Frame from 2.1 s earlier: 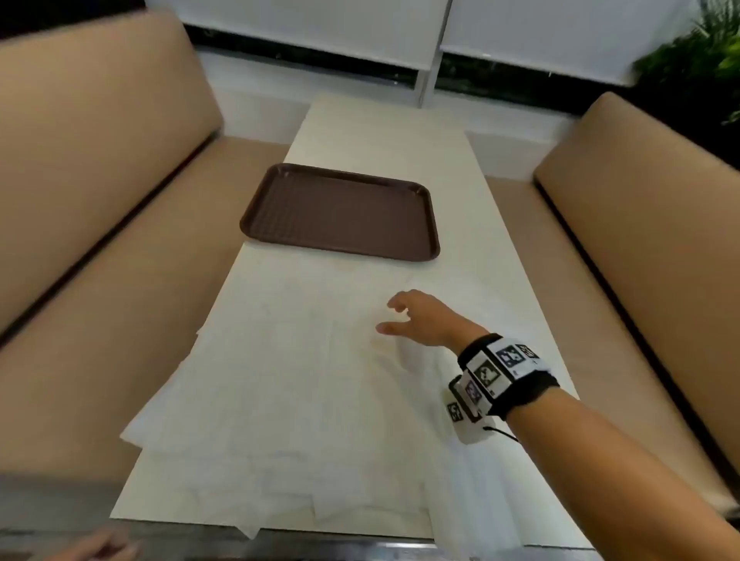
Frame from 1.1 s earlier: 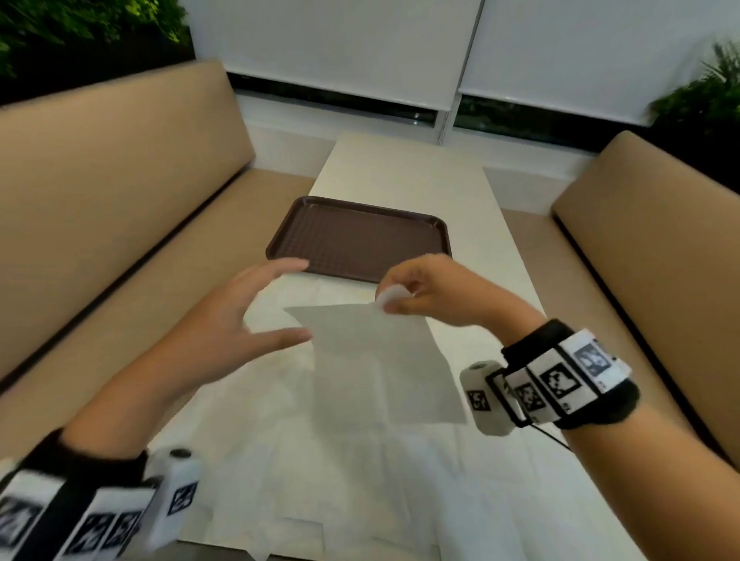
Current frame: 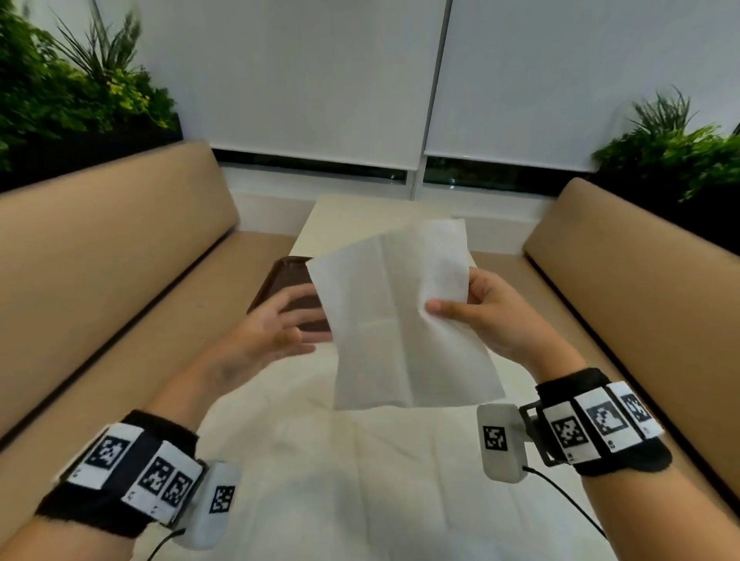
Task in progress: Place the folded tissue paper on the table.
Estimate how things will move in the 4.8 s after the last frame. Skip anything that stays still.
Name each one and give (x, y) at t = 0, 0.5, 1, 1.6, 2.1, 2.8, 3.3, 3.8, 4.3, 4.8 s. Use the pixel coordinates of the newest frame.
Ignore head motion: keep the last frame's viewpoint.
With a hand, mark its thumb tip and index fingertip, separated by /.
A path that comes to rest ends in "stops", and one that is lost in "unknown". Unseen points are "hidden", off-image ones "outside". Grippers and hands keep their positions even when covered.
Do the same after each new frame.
white tissue paper: (400, 317) (434, 314) (427, 356) (408, 366) (465, 372) (465, 335) (474, 331) stops
left hand: (309, 336)/(322, 288) (378, 325)/(379, 313) (345, 321)/(360, 327) (397, 320)/(418, 320) (414, 356)/(427, 355) (444, 336)/(447, 324) (378, 396)/(383, 363) (356, 353)/(354, 329) (351, 346)/(347, 320) (304, 393)/(306, 381)
right hand: (431, 310)/(422, 289) (481, 307)/(468, 289) (509, 315)/(491, 323) (426, 328)/(418, 345) (497, 373)/(491, 361) (484, 339)/(481, 324) (461, 341)/(456, 331) (443, 345)/(441, 339) (412, 365)/(421, 348) (393, 350)/(402, 347)

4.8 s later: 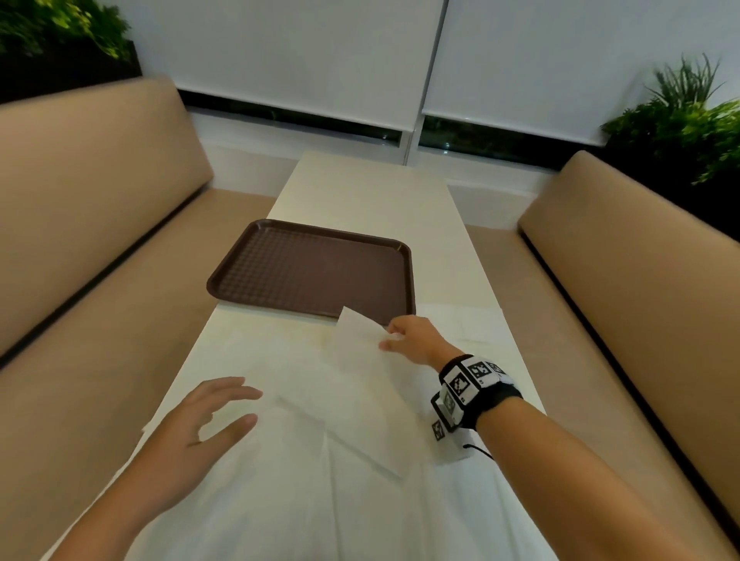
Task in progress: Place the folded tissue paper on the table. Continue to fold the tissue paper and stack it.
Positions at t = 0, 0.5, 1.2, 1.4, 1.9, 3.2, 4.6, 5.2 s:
white tissue paper: (353, 387) (403, 307) (451, 341) (431, 360) (406, 354) (487, 300) (497, 336) (497, 336)
white tissue paper: hidden hidden hidden hidden hidden hidden (408, 408) (434, 307)
left hand: (264, 415)/(268, 396) (366, 350)/(317, 288) (405, 338)/(370, 293) (381, 323)/(364, 269) (350, 284)/(352, 285) (428, 312)/(432, 300) (339, 376)/(349, 361) (378, 284)/(386, 268)
right hand: (378, 345)/(388, 340) (444, 260)/(429, 255) (495, 281)/(488, 283) (490, 288)/(497, 282) (465, 310)/(467, 305) (513, 321)/(504, 305) (425, 348)/(421, 345) (458, 295)/(465, 226)

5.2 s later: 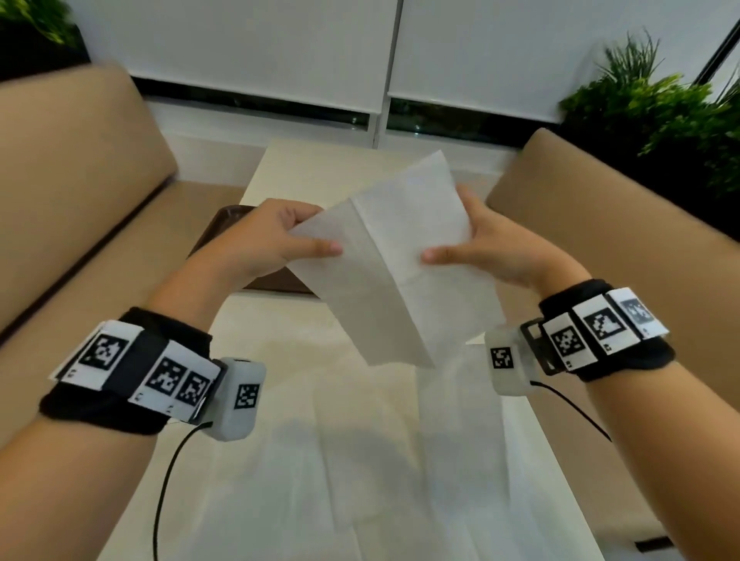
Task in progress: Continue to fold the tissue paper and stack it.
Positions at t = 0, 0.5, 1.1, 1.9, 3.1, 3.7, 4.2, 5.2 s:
white tissue paper: (399, 266) (378, 290) (379, 315) (445, 271) (432, 282) stops
white tissue paper: hidden hidden hidden hidden hidden (410, 344) (399, 260) (372, 321)
left hand: (347, 247)/(354, 234) (340, 249)/(315, 251) (367, 278)/(389, 284) (406, 271)/(417, 266) (297, 397)/(308, 386) (265, 378)/(270, 369) (355, 297)/(321, 270) (321, 295)/(322, 285)
right hand: (420, 254)/(424, 194) (407, 267)/(424, 220) (403, 272)/(415, 205) (477, 285)/(469, 276) (412, 382)/(420, 348) (416, 303)/(416, 306) (431, 214)/(428, 223) (421, 285)/(421, 267)

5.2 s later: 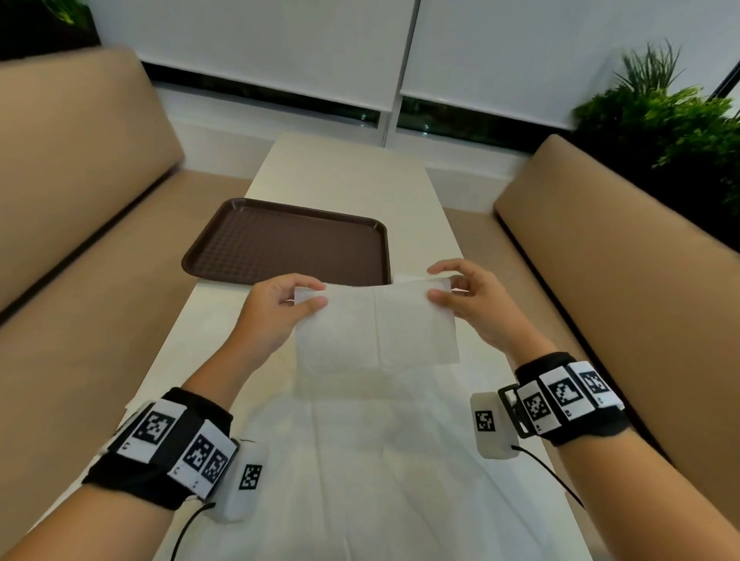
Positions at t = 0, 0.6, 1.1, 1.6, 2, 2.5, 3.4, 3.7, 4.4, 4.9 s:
white tissue paper: (376, 327) (357, 321) (422, 301) (435, 296) (440, 293) (440, 293) hidden hidden hidden hidden
white tissue paper: hidden hidden hidden hidden hidden (411, 398) (392, 282) (379, 331) (391, 353) (434, 299)
left hand: (325, 298)/(327, 287) (339, 278)/(345, 281) (376, 297)/(386, 282) (401, 292)/(407, 288) (405, 306)/(414, 299) (230, 413)/(246, 389) (359, 279)/(378, 278) (356, 303)/(372, 294) (321, 339)/(329, 320) (391, 300)/(403, 288)
right hand: (428, 293)/(430, 274) (380, 310)/(372, 308) (459, 306)/(460, 292) (470, 304)/(465, 301) (424, 351)/(426, 334) (415, 357)/(434, 355) (429, 250)/(424, 255) (406, 292)/(421, 260) (441, 304)/(453, 280) (473, 303)/(468, 289)

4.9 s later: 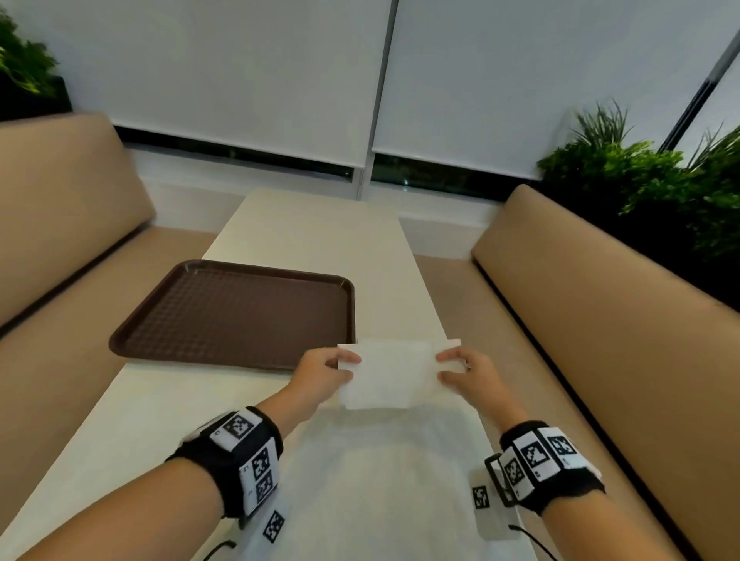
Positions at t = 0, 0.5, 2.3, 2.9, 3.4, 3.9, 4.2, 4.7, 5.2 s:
white tissue paper: (398, 375) (406, 360) hidden hidden (383, 368) (383, 368) (383, 368) hidden hidden
white tissue paper: hidden hidden (351, 425) (322, 385) (302, 439) (326, 455) (379, 446) (408, 356) (406, 363)
left hand: (348, 378)/(360, 364) (369, 361)/(370, 358) outside (306, 420)/(240, 301) (256, 406)/(224, 366) (283, 459)/(297, 394) (303, 442)/(319, 446) (368, 344)/(375, 335) (354, 366)/(364, 356)
right hand: (442, 377)/(436, 361) (453, 379)/(440, 365) (375, 377)/(375, 356) (367, 299)/(355, 270) (329, 406)/(337, 372) (375, 360)/(375, 328) (435, 403)/(425, 405) (449, 355)/(445, 346) (414, 404)/(410, 393)

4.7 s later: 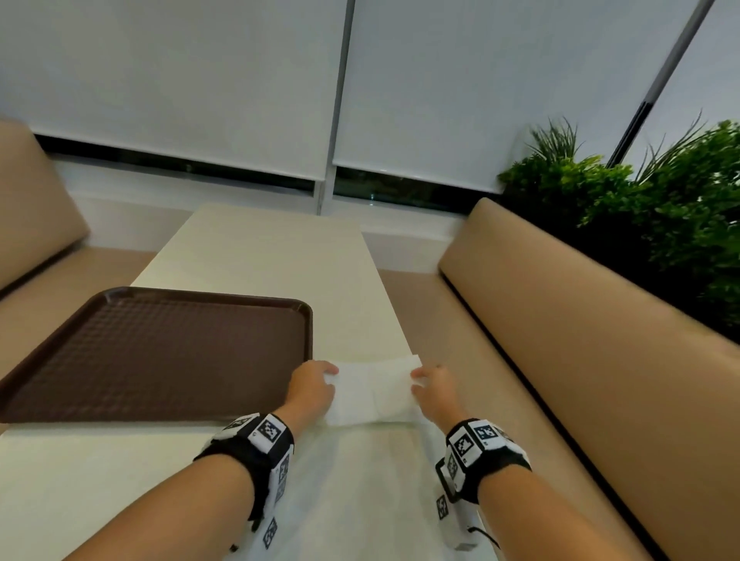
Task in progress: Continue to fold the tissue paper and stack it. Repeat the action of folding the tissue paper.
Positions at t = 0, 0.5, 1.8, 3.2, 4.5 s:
white tissue paper: hidden hidden outside (235, 541) (346, 482)
left hand: (326, 381)/(335, 368) (303, 420)/(315, 406) unknown
right hand: (419, 386)/(413, 375) (379, 455)/(374, 440) outside outside/(235, 489) (410, 473)/(397, 442)

